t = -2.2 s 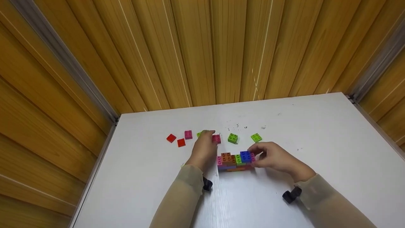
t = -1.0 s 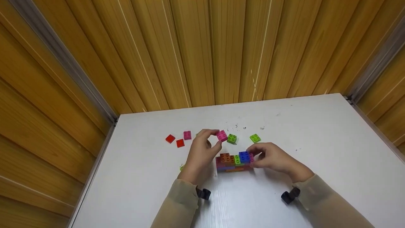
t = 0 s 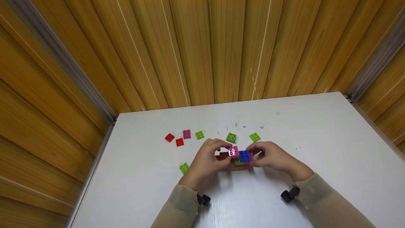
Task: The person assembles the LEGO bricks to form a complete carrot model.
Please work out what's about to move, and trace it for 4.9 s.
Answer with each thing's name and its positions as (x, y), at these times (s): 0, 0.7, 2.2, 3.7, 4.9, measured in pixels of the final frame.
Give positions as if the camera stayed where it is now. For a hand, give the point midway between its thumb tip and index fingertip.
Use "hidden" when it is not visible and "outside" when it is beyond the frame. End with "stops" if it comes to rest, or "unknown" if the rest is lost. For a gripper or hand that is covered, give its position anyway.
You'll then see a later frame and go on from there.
left hand: (237, 154) (238, 158) (239, 159) (196, 128) (191, 134)

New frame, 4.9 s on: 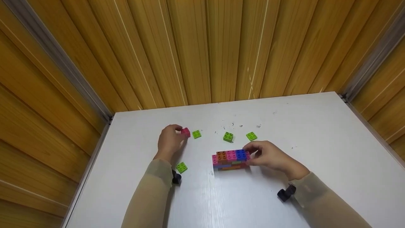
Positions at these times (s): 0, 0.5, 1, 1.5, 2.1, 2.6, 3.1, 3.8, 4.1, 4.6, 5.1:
pink square LEGO brick: (185, 132) (194, 128) (213, 135) (222, 147) (225, 152) stops
left hand: (188, 133) (198, 130) (215, 138) (224, 151) (228, 154) (229, 155) (230, 154) (230, 155) (230, 154) (229, 155) (230, 158)

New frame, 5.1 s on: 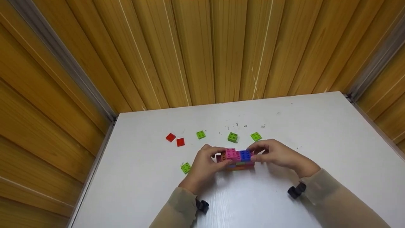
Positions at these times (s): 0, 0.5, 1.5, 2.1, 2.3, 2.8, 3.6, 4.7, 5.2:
lime green square LEGO brick: (232, 137) (232, 137) (233, 137) (235, 136) (237, 134) (242, 135) (242, 152) stops
right hand: (253, 156) (246, 131) (237, 139) (240, 138) (243, 136) (249, 137) (248, 154) (245, 155) (245, 155)

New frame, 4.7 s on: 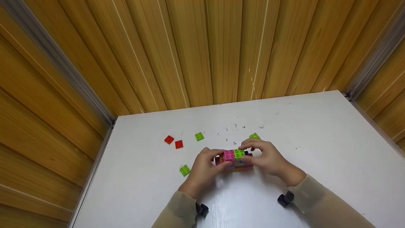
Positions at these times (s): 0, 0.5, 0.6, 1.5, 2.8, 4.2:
thin lime green LEGO plate: (185, 170) (185, 170) (185, 170) (185, 170) (187, 169) (216, 146)
left hand: (233, 159) (234, 160) (234, 160) (201, 157) (189, 173) (220, 150)

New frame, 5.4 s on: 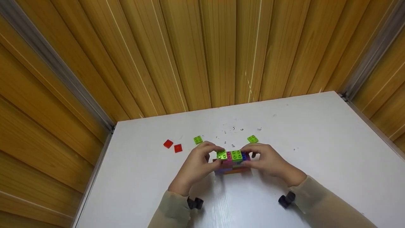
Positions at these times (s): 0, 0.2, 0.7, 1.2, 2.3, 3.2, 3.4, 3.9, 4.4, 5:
thin lime green LEGO plate: (252, 139) (252, 139) (252, 139) (252, 139) (252, 139) (252, 139) (252, 139) (253, 141) (250, 137) (243, 147)
right hand: (243, 160) (243, 160) (243, 160) (243, 160) (243, 161) (256, 137) (256, 141) (256, 144) (253, 142) (247, 151)

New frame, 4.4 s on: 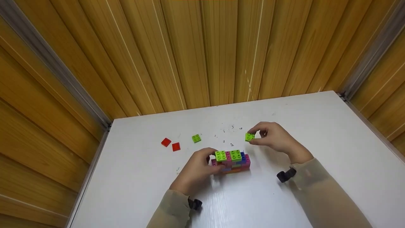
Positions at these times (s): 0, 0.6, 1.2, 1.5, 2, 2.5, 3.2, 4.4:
thin lime green LEGO plate: (250, 137) (243, 147) (241, 152) stops
left hand: (229, 163) (229, 163) (229, 163) (229, 163) (229, 163) (229, 163) (229, 163) (206, 142)
right hand: (253, 141) (246, 151) (245, 156) (244, 156) (243, 156) (243, 157) (247, 158) (246, 163)

